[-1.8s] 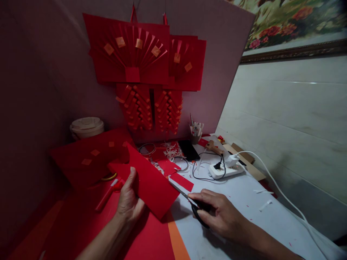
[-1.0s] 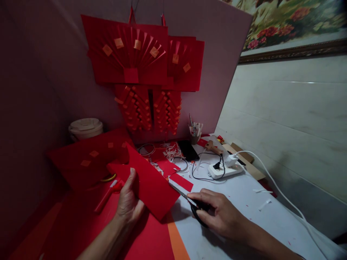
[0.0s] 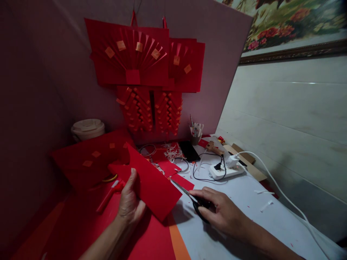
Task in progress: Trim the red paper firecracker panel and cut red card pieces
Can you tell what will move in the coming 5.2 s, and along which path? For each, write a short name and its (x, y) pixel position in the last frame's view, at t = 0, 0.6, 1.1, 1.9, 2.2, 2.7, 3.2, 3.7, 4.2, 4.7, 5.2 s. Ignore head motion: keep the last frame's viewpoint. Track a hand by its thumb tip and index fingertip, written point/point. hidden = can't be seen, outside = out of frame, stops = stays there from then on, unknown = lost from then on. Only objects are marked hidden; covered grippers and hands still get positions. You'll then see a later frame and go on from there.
left hand: (139, 172)/(144, 167) (140, 173)/(144, 168) (140, 172)/(145, 167) (142, 174)/(147, 168) (141, 173)/(146, 167) (142, 174)/(147, 168) (142, 174)/(147, 168) (143, 174)/(149, 168) (143, 174)/(149, 167) (146, 174)/(150, 169) (146, 174)/(151, 169)

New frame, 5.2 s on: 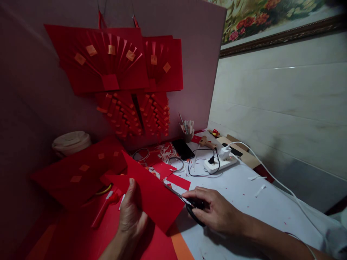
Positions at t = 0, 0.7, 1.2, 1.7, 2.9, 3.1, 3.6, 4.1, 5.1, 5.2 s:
red paper firecracker panel: (151, 194) (151, 195) (152, 195) (151, 194) (153, 195) (153, 195) (153, 196) (154, 196) (165, 199) (165, 199)
left hand: (139, 182)/(143, 175) (138, 182)/(143, 176) (138, 182)/(143, 175) (139, 182)/(144, 176) (141, 182)/(146, 175) (141, 183)/(145, 176) (140, 183)/(145, 176) (141, 183)/(146, 176) (149, 185)/(155, 182) (149, 185)/(154, 183)

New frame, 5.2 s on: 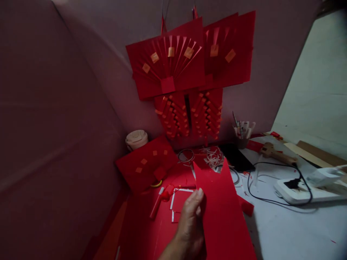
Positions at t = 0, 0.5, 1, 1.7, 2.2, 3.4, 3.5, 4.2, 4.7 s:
red paper firecracker panel: (223, 213) (221, 213) (217, 221) (204, 210) (216, 208) (260, 243) (274, 251) (269, 230) (226, 198)
black-handled scissors: hidden hidden outside (262, 227) (265, 223) (281, 212) (286, 210) (291, 199) (274, 201)
left hand: (203, 190)/(206, 188) (207, 193)/(211, 192) (202, 186)/(216, 190) (204, 189)/(210, 185) (206, 191)/(206, 187) (241, 232)/(252, 226) (254, 246)/(280, 255) (222, 197)/(220, 194) (222, 201)/(213, 195)

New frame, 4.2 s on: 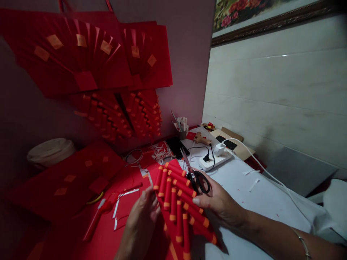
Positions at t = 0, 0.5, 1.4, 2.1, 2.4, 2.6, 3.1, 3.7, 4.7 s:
red paper firecracker panel: (180, 204) (161, 192) (151, 188) (150, 188) (150, 188) (149, 187) (149, 188) stops
black-handled scissors: (194, 176) (189, 180) (188, 186) (184, 198) stops
left hand: (153, 193)/(154, 191) (156, 196)/(150, 193) (146, 193)/(140, 191) (145, 193)/(142, 188) (144, 193)/(143, 187) (142, 193)/(141, 188) (142, 194)/(139, 190) (145, 193)/(142, 187) (146, 193)/(141, 186)
right hand: (194, 202)/(188, 170) (199, 182)/(186, 176) (191, 187)/(184, 180) (187, 206)/(179, 192) (188, 207)/(179, 194) (190, 209)/(179, 195) (193, 209)/(179, 196) (191, 209)/(179, 193) (192, 210)/(178, 198)

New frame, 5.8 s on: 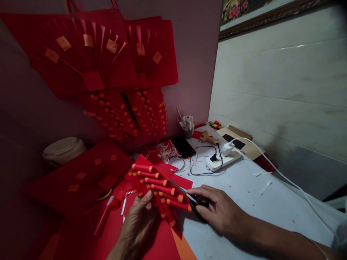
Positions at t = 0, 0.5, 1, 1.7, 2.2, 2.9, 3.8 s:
black-handled scissors: (190, 198) (190, 197) (192, 194) (194, 191) (191, 197) stops
right hand: (198, 209)/(185, 196) (198, 209)/(185, 197) (200, 203)/(187, 188) (201, 201)/(189, 184) (198, 210)/(186, 195) stops

